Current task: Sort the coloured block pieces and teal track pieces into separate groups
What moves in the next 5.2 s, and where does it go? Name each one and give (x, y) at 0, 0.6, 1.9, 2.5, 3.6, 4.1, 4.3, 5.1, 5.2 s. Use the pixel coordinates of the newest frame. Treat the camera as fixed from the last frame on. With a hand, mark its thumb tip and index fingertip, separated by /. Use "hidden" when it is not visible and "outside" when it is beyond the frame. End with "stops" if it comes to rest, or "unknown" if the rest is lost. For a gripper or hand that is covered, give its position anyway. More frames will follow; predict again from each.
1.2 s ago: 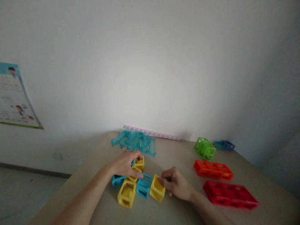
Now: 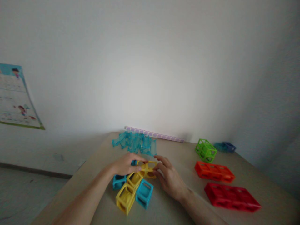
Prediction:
yellow cube block: (151, 169) (160, 173) (154, 169) (154, 169) (154, 169) (153, 162) stops
yellow cube block: (135, 180) (135, 180) (146, 187) (139, 186) (141, 184) stops
yellow cube block: (126, 199) (126, 199) (141, 207) (147, 207) (155, 184) (158, 174) (157, 174) (156, 177) (156, 177)
light blue cube block: (144, 194) (144, 194) (160, 205) (163, 201) (172, 192) (172, 185) (164, 192) (172, 167) (174, 167)
light blue cube block: (134, 163) (135, 165) hidden (136, 170) (136, 169) hidden hidden hidden hidden
right hand: (157, 170)/(154, 172) (157, 162)/(161, 170) (156, 210)/(146, 202) (163, 205)/(148, 194) (163, 172)/(166, 185) (166, 167)/(164, 184) (160, 170)/(162, 197) (171, 159)/(171, 160) (169, 162)/(168, 157)

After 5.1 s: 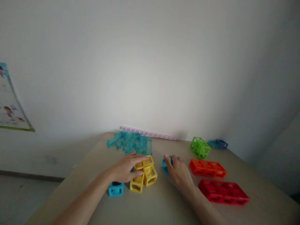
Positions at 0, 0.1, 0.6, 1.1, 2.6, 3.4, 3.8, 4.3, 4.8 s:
yellow cube block: (148, 162) (148, 162) (147, 162) (150, 165) (181, 150) (182, 150) stops
yellow cube block: (139, 165) (139, 165) (138, 166) (141, 168) (180, 142) (182, 143) (182, 144) (184, 142) (184, 142)
yellow cube block: (137, 182) (137, 182) (138, 180) (141, 185) (184, 148) (186, 149) (187, 150) (189, 147) (189, 147)
yellow cube block: (150, 176) (150, 176) (149, 177) hidden (185, 154) (186, 155) stops
light blue cube block: (167, 166) (168, 165) (172, 169) (172, 169) (172, 169) (172, 169) (172, 169) (161, 166) (148, 174)
light blue cube block: (116, 189) (116, 189) (116, 189) (116, 189) (114, 184) (114, 184) (113, 184) (118, 186) (132, 186)
light blue cube block: hidden hidden hidden (128, 170) (128, 172) (128, 172) (128, 171) (131, 172) (136, 170)
left hand: (142, 174)/(151, 158) (142, 173)/(150, 159) (142, 169)/(148, 163) (134, 167)/(141, 160) (134, 167)/(138, 167) (134, 167)/(138, 166) (134, 167)/(138, 166) (137, 166)/(138, 168) (140, 160)/(140, 163)
right hand: (165, 158)/(166, 158) (163, 161)/(163, 155) (148, 183)/(149, 177) (141, 192)/(139, 172) (179, 137)/(180, 137) (180, 142)/(182, 140) (180, 142)/(183, 141) (162, 169)/(163, 163) (151, 182)/(148, 170)

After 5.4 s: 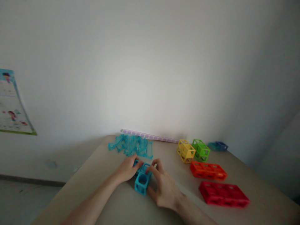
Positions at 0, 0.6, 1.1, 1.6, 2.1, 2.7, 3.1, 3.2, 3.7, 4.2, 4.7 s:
light blue cube block: (147, 170) (147, 171) (146, 171) (147, 166) (149, 172) (150, 167) (146, 165) (146, 167) (144, 166) (147, 173) (148, 177)
light blue cube block: (142, 182) (146, 188) (161, 183) (162, 179) (160, 176) (160, 180) (161, 179) (161, 179) (159, 172) (157, 176) (159, 178)
light blue cube block: (137, 165) (137, 169) (135, 169) (135, 166) (138, 169) (138, 164) (135, 164) (134, 165) (133, 165) (137, 171) (137, 175)
left hand: (143, 160)/(141, 164) (146, 167)/(149, 168) (139, 180)/(145, 163) (141, 173)/(145, 157) (142, 170)/(146, 161) (145, 177)/(145, 159) (142, 171)/(144, 158) (141, 173)/(144, 160) (140, 173)/(144, 158) (144, 181)/(148, 166) (144, 177)/(149, 168)
right hand: (150, 190)/(146, 172) (148, 193)/(148, 190) (163, 181)/(157, 173) (159, 176)/(153, 163) (151, 185)/(149, 167) (152, 170)/(154, 173) (154, 184)/(152, 158) (156, 186)/(153, 158) (157, 167)/(156, 164) (151, 184)/(149, 164) (152, 179)/(150, 167)

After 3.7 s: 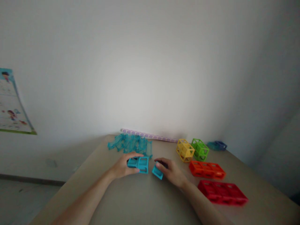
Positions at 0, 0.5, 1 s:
light blue cube block: (143, 165) (146, 172) (147, 176)
light blue cube block: (158, 171) (157, 174) (158, 177)
light blue cube block: (133, 164) (136, 170) (136, 174)
left hand: (139, 172)/(143, 157) (143, 180)/(147, 165) (144, 175)/(148, 167)
right hand: (156, 166)/(155, 163) (150, 182)/(149, 163) (151, 178)/(149, 166)

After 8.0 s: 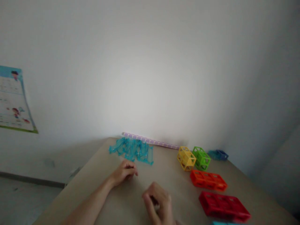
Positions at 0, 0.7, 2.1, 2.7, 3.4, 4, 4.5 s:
straight teal track piece: (150, 155) (150, 155) (143, 166) (130, 156) (138, 159) (139, 162) (139, 162)
curved teal track piece: hidden hidden hidden (141, 159) (150, 152) (158, 151) (158, 151)
left hand: (136, 171)/(136, 177) (143, 168)/(141, 176) (143, 156)/(143, 159) (133, 151)/(133, 155) (140, 154)/(142, 156) (140, 155)/(139, 153) unknown

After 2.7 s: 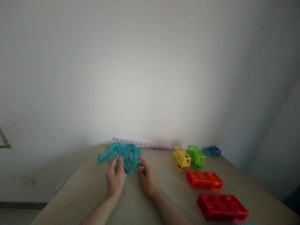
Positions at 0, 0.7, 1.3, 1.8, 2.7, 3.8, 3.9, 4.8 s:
straight teal track piece: (121, 164) (130, 166) (132, 168) (132, 169) (132, 169) (139, 158) (140, 157) (155, 152)
straight teal track piece: hidden hidden (147, 156) (141, 159) (137, 166) (144, 157) (145, 157) (159, 152)
curved teal track piece: (134, 165) (141, 158) (147, 157) stops
left hand: (123, 158)/(125, 162) (132, 160)/(134, 162) (132, 161)/(132, 159) unknown
right hand: (140, 170)/(138, 158) (148, 161)/(145, 159) (145, 167)/(144, 159) (141, 163)/(139, 164) (139, 164)/(133, 167) (148, 160)/(141, 163) (148, 160)/(142, 163) (158, 162)/(157, 155)

